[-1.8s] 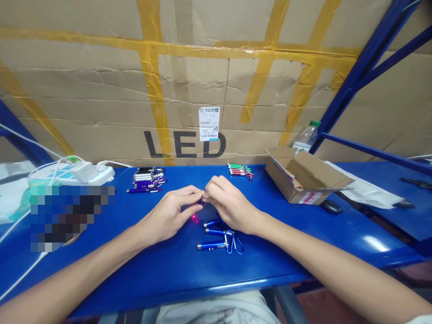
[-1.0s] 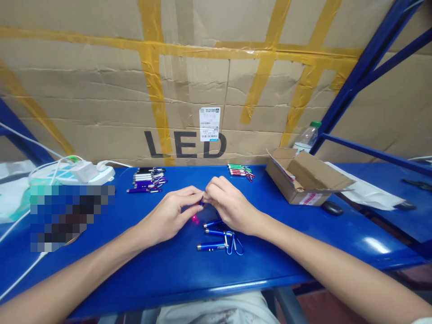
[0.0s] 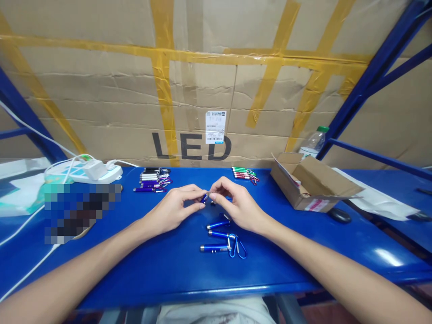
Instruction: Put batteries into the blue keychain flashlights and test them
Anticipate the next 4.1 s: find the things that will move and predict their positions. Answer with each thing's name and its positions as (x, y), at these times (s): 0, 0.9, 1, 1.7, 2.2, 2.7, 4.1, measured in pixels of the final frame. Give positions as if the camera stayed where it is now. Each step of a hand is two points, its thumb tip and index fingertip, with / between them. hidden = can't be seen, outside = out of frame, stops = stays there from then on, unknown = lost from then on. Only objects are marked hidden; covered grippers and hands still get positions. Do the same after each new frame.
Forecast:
left hand: (205, 203)/(213, 197) (202, 202)/(210, 195) (202, 203)/(210, 196) (197, 202)/(216, 199) (198, 202)/(214, 198) (195, 202)/(214, 199) (190, 204)/(205, 205)
right hand: (211, 194)/(212, 197) (252, 207)/(257, 206) (251, 205)/(258, 205) (206, 209)/(209, 205) (207, 205)/(209, 204) (207, 206)/(210, 209) (213, 214)/(210, 215)

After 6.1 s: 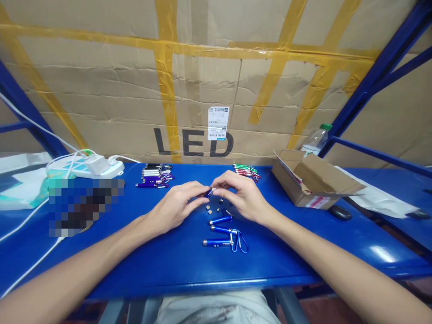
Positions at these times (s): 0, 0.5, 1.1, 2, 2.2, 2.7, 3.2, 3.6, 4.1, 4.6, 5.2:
right hand: (215, 190)/(212, 189) (217, 190)/(214, 192) (220, 197)/(218, 197) (221, 192)/(221, 198) (222, 189)/(221, 193) (256, 204)/(258, 204) (232, 192)/(234, 193) (214, 192)/(219, 192) (216, 193)/(214, 193) stops

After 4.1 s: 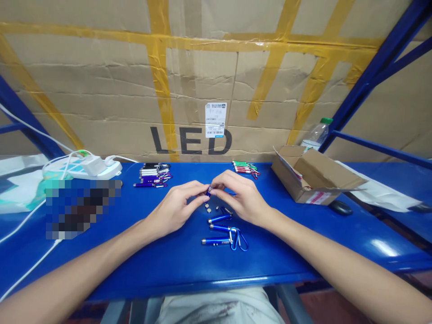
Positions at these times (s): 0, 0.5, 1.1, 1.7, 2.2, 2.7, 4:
left hand: (209, 196)/(217, 193) (209, 197)/(214, 198) (209, 196)/(217, 195) (208, 197)/(214, 198) (205, 195)/(217, 188) (197, 193)/(214, 188) (198, 189)/(211, 182)

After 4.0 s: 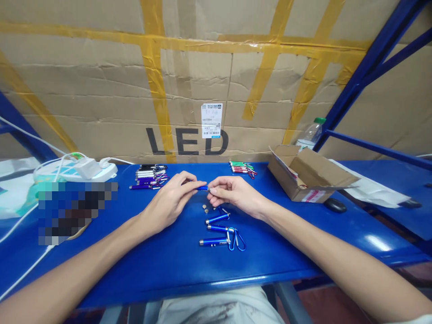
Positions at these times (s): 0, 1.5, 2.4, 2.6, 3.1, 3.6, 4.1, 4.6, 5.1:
blue keychain flashlight body: (203, 188) (196, 179) (195, 178) (195, 178) (196, 179) (196, 181) (200, 187) stops
silver button battery: hidden (212, 193) (213, 197) (214, 195) (244, 189) (271, 184) stops
left hand: (195, 190)/(208, 183) (196, 184)/(203, 176) (197, 183)/(201, 175) (197, 183)/(201, 175) (198, 184)/(202, 176) (199, 186)/(202, 177) (201, 192)/(205, 185) (202, 196)/(209, 189) (202, 195)/(208, 188)
right hand: (208, 191)/(208, 190) (211, 196)/(206, 195) (213, 204)/(211, 197) (213, 202)/(213, 196) (249, 191)/(257, 194) (248, 182)/(254, 186) (218, 184)/(219, 181) (214, 189)/(211, 191) (217, 189)/(212, 190)

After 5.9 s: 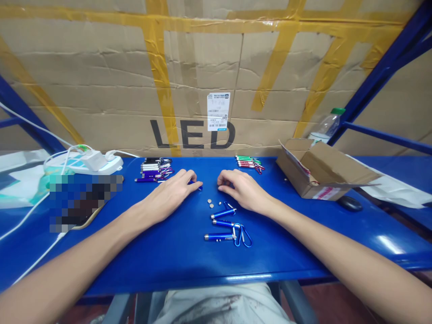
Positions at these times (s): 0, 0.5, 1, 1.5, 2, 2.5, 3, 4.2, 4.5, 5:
blue keychain flashlight body: (198, 187) (196, 185) (200, 178) (208, 185) (208, 186) (205, 182) (198, 185) (204, 181) (206, 185) (205, 184)
left hand: (193, 187)/(205, 185) (197, 183)/(198, 183) (202, 181)/(204, 177) (206, 188)/(210, 180) (205, 190)/(210, 182) (201, 185)/(209, 178) (196, 184)/(201, 181) (206, 186)/(206, 180) (209, 189)/(210, 183) (208, 189)/(209, 183)
right hand: (221, 187)/(219, 187) (220, 183)/(220, 185) (217, 179)/(217, 178) (214, 186)/(214, 184) (211, 192)/(214, 187) (219, 176)/(215, 178) (214, 189)/(206, 188) (215, 175)/(217, 176) (214, 180)/(213, 182) (215, 183)/(210, 184)

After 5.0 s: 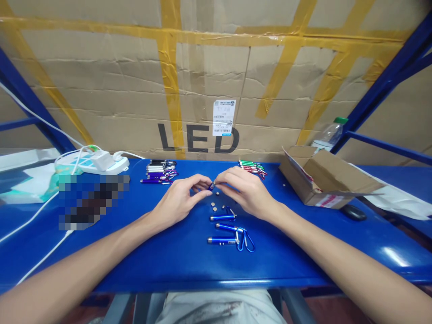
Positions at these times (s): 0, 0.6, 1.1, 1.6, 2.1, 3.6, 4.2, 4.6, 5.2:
silver button battery: (217, 193) (217, 193) (217, 193) (217, 193) (217, 193) (217, 185) (216, 185) (215, 186) hidden
right hand: (220, 186)/(214, 187) (229, 175)/(220, 174) (224, 187)/(222, 190) (225, 177)/(223, 180) (219, 186)/(215, 189) (220, 183)/(220, 185) (221, 185)/(219, 187) stops

